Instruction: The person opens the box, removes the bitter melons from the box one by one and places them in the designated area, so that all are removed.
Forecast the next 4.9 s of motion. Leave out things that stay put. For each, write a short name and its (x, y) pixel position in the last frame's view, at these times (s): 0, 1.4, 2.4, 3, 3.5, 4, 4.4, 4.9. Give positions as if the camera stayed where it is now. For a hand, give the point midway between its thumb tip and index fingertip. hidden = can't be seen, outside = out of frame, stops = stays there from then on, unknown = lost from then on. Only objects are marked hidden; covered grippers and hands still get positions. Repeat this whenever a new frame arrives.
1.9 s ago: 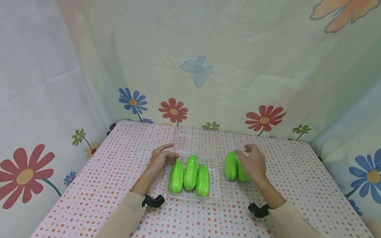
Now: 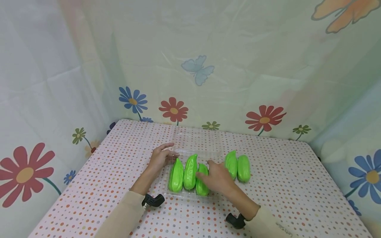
green bitter melon: (202, 181) (203, 175) (215, 163) (223, 161) (233, 159) (245, 159) (251, 160) (256, 162)
right hand: (211, 167) (211, 165) (223, 153) (231, 152) (241, 150) (255, 149) (262, 151) (267, 152)

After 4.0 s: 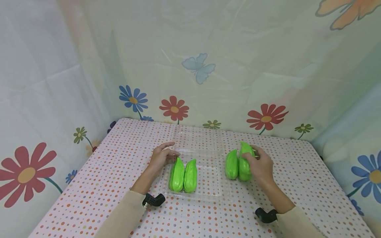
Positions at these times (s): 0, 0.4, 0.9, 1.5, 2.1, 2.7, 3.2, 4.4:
green bitter melon: (246, 158) (252, 159) (257, 161) (259, 165) (258, 168) stops
right hand: (256, 148) (264, 150) (269, 152) (270, 156) (267, 160) (266, 160) (269, 159) (264, 151)

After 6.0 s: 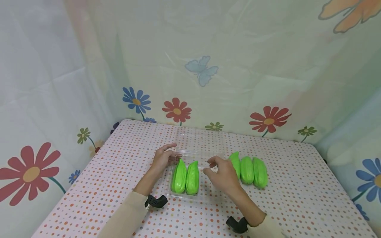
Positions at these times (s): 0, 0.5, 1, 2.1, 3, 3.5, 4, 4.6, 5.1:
green bitter melon: (192, 178) (192, 178) (192, 178) (193, 176) (206, 165) (216, 166) (210, 170) (211, 168) (216, 166)
right hand: (214, 166) (205, 169) (199, 174) (201, 171) (214, 159) (223, 159) (218, 163) (219, 162) (224, 159)

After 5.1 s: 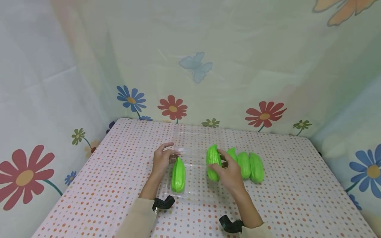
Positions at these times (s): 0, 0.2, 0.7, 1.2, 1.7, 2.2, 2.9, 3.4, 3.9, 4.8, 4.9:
green bitter melon: (214, 163) (214, 163) (217, 159) (231, 155) (242, 155) (255, 154) (269, 158) (269, 163) (267, 165) stops
right hand: (221, 156) (223, 157) (226, 155) (241, 152) (253, 151) (268, 152) (282, 156) (284, 160) (281, 163) stops

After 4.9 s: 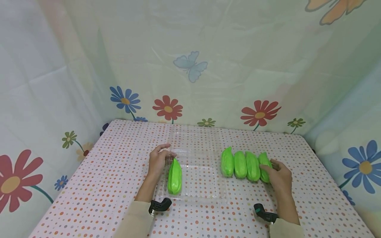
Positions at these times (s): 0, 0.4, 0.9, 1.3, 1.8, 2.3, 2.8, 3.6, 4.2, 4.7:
right hand: (277, 161) (277, 162) (277, 161) (284, 159) (279, 148) (258, 144) (223, 151) (188, 168) (183, 172) (181, 174)

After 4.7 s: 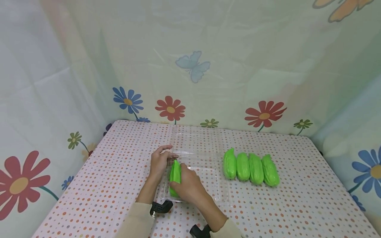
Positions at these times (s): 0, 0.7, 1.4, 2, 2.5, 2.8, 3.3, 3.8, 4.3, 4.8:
green bitter melon: (175, 178) (185, 171) (221, 156) (255, 152) (273, 155) (284, 157) (290, 161) (285, 167) (283, 169) (282, 169)
right hand: (183, 176) (195, 166) (232, 152) (266, 147) (286, 151) (297, 154) (305, 158) (301, 164) (297, 165) (295, 165)

